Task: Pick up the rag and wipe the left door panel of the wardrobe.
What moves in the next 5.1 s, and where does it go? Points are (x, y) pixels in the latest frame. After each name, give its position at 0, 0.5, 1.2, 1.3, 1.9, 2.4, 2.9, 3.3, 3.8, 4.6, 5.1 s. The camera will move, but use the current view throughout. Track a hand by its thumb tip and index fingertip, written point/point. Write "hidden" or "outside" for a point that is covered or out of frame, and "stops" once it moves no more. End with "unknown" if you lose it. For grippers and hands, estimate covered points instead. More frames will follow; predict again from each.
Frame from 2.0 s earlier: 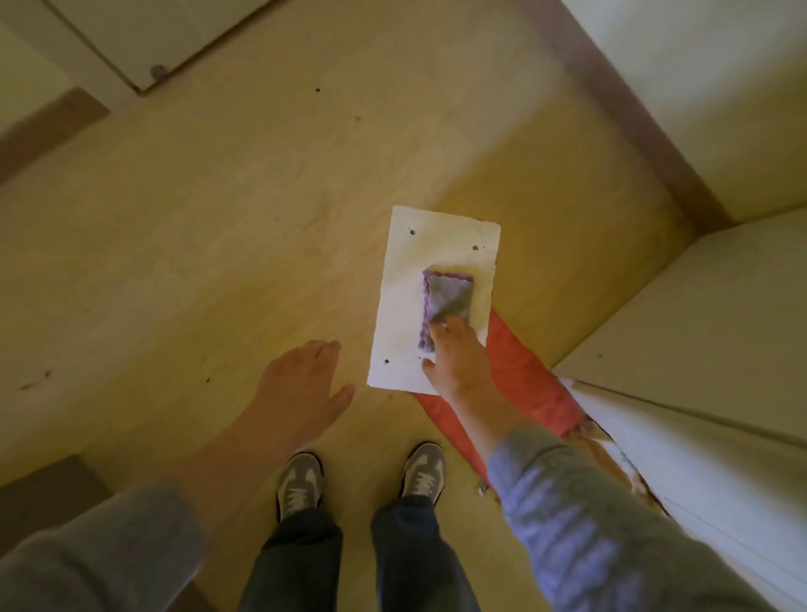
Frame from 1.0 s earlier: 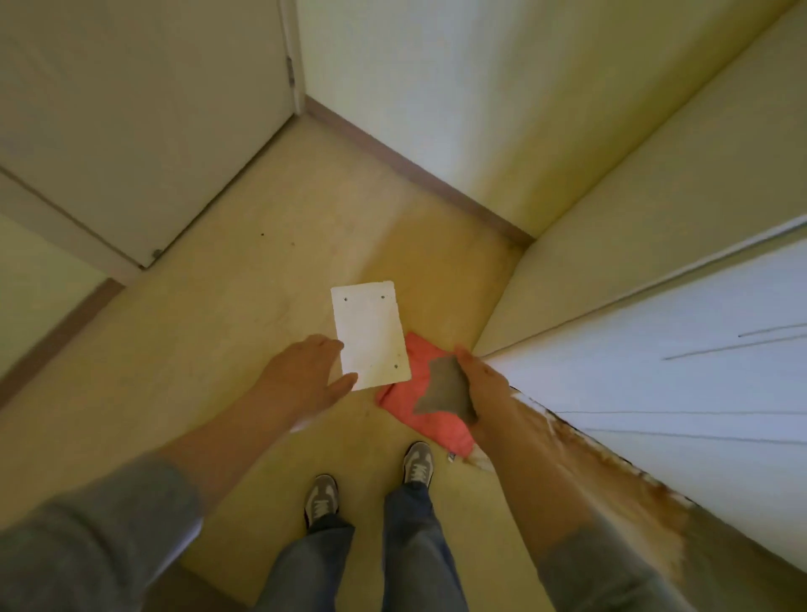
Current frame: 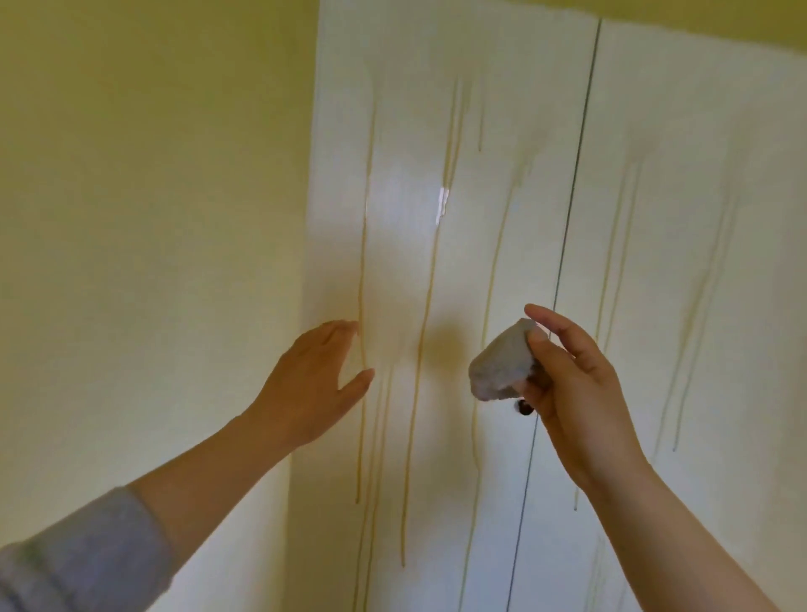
gray and purple rag: (502, 361) (446, 180) (365, 19) (359, 2) outside (320, 75) outside (373, 79) outside (509, 2) (465, 103)
left hand: (374, 368)/(355, 317) (336, 203)/(320, 162) (315, 143)/(290, 111) (311, 138)/(288, 112) (290, 133)/(276, 110) (289, 134)/(279, 115) (333, 132)/(303, 103) (336, 136)/(327, 115) (336, 137)/(330, 118) stops
right hand: (534, 336)/(522, 311) (461, 158)/(470, 131) outside outside outside (337, 78)/(327, 70) outside (390, 82)/(381, 71) outside (525, 2)/outside (483, 104)/(477, 94)

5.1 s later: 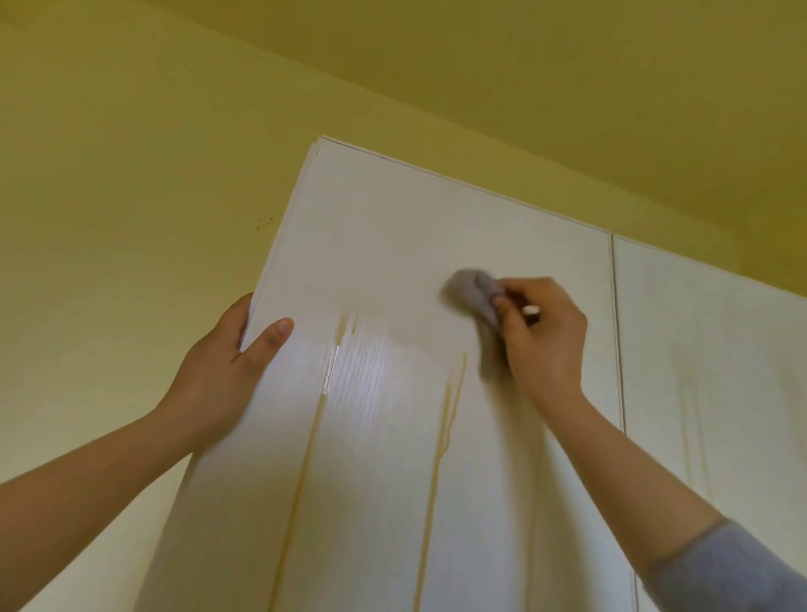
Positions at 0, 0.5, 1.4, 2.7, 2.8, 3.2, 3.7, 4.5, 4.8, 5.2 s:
gray and purple rag: (477, 294) (521, 265) (534, 324) (221, 440) (258, 414) (361, 253) (380, 392) (388, 550) (382, 534) (468, 474)
left hand: (284, 314)/(283, 291) (284, 314)/(283, 289) (282, 312)/(282, 294) (123, 438)/(199, 443) (137, 412)/(204, 430) (226, 382)/(238, 367) (234, 392)/(247, 379) (370, 421)/(378, 416) (363, 413)/(365, 423) (336, 408)/(327, 398)
right hand: (501, 298)/(493, 286) (540, 274)/(534, 259) (558, 340)/(550, 321) (250, 444)/(243, 430) (291, 409)/(283, 397) (388, 252)/(378, 246) (411, 360)/(401, 352) (416, 489)/(372, 520) (445, 498)/(410, 526) (491, 443)/(471, 454)

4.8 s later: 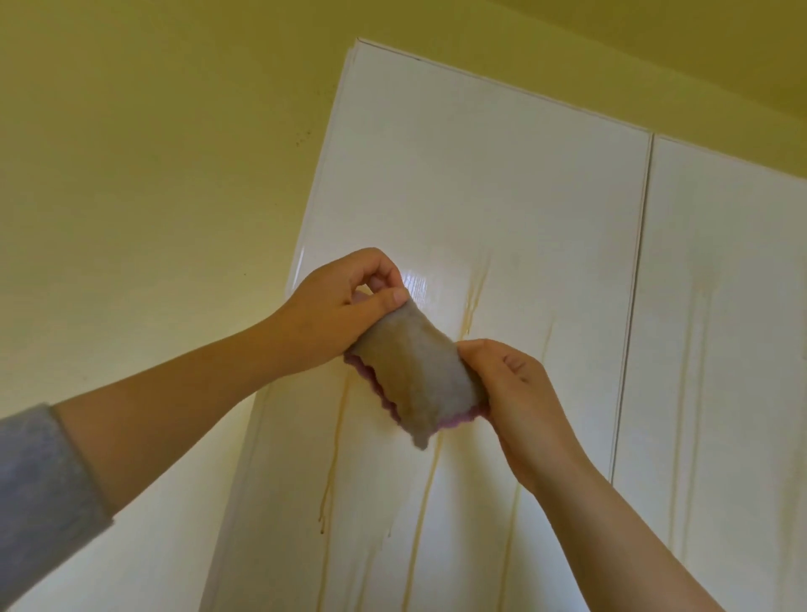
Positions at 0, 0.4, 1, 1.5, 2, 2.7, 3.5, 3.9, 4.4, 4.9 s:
gray and purple rag: (416, 370) (484, 339) (456, 197) (391, 333) (485, 262) (545, 281) (574, 374) (552, 388) (356, 289) (252, 449)
left hand: (402, 287)/(403, 293) (381, 286)/(374, 278) (284, 276)/(273, 259) (300, 277)/(282, 244) (303, 280)/(288, 249) (299, 276)/(296, 245) (301, 278)/(305, 252) (276, 315)/(293, 294) (175, 370)/(217, 388) (125, 387)/(164, 406)
right hand: (463, 351)/(437, 368) (503, 316)/(487, 327) (439, 208)/(446, 203) (407, 362)/(380, 337) (495, 292)/(477, 259) (551, 311)/(536, 274) (583, 419)/(566, 368) (551, 424)/(540, 383) (366, 327)/(341, 287) (248, 468)/(243, 460)

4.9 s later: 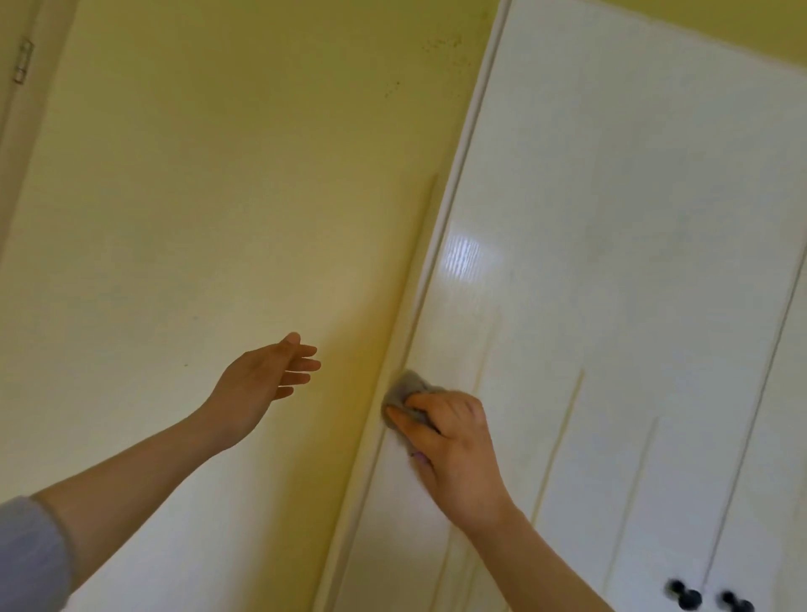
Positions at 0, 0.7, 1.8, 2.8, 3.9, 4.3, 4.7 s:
gray and purple rag: (406, 396) (461, 411) (644, 319) (616, 496) (502, 368) (385, 473) (504, 389)
left hand: (292, 332)/(319, 351) (437, 311)/(423, 309) (421, 317)/(429, 312) (421, 318)/(424, 311) (354, 368)/(385, 386) (285, 424)/(315, 439) (335, 449)/(348, 439)
right hand: (408, 413)/(395, 405) (466, 424)/(446, 408) (649, 361)/(635, 313) (631, 541)/(603, 489) (511, 404)/(494, 366) (385, 499)/(370, 474) (504, 425)/(495, 385)

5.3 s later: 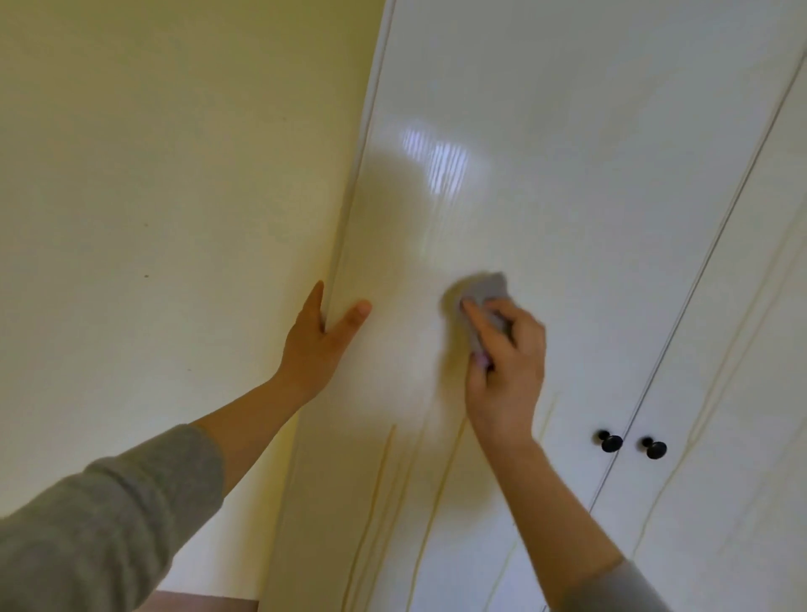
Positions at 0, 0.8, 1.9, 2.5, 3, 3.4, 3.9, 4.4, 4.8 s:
gray and purple rag: (482, 303) (534, 313) (519, 454) (587, 407) (446, 433) (336, 391) (407, 380) (348, 496) (425, 412)
left hand: (368, 301)/(332, 277) (357, 304)/(342, 292) (368, 303)/(348, 289) (362, 306)/(344, 287) (299, 337)/(324, 353) (212, 390)/(243, 395) (244, 411)/(258, 422) (332, 395)/(302, 365) (340, 394)/(332, 381)
right hand: (485, 347)/(472, 301) (538, 359)/(524, 310) (528, 489)/(509, 453) (580, 447)/(578, 410) (446, 466)/(435, 434) (329, 411)/(326, 389) (411, 414)/(397, 377) (351, 512)/(336, 500) (436, 444)/(421, 411)

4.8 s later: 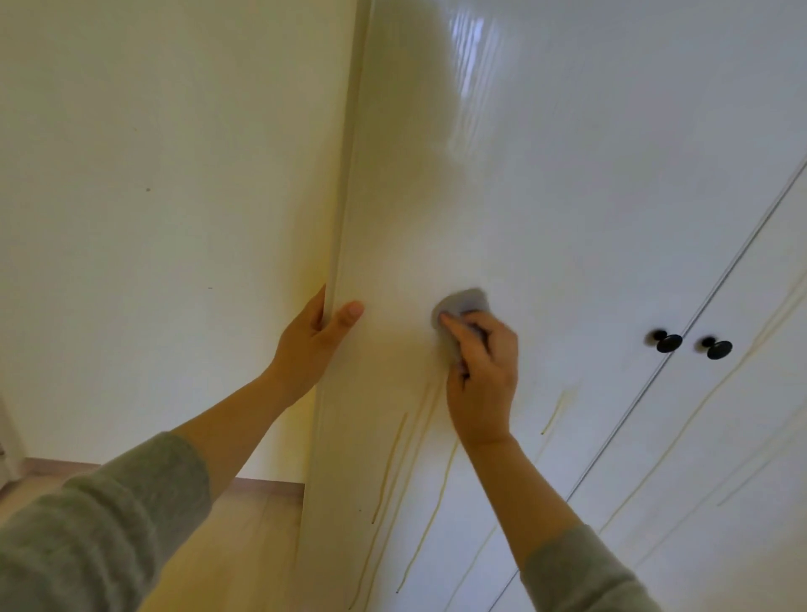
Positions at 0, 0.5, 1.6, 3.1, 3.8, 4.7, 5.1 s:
gray and purple rag: (459, 315) (503, 329) (512, 435) (582, 447) (508, 506) (431, 526) (421, 499)
left hand: (365, 297)/(355, 285) (396, 305)/(345, 274) (458, 382)/(461, 283) (464, 396)/(464, 281) (397, 490)/(377, 437) (323, 482)/(296, 430) (317, 489)/(324, 447)
right hand: (472, 348)/(455, 315) (510, 359)/(496, 331) (514, 446)/(502, 437) (576, 461)/(566, 452) (503, 521)/(498, 510) (432, 539)/(418, 519) (422, 501)/(405, 502)

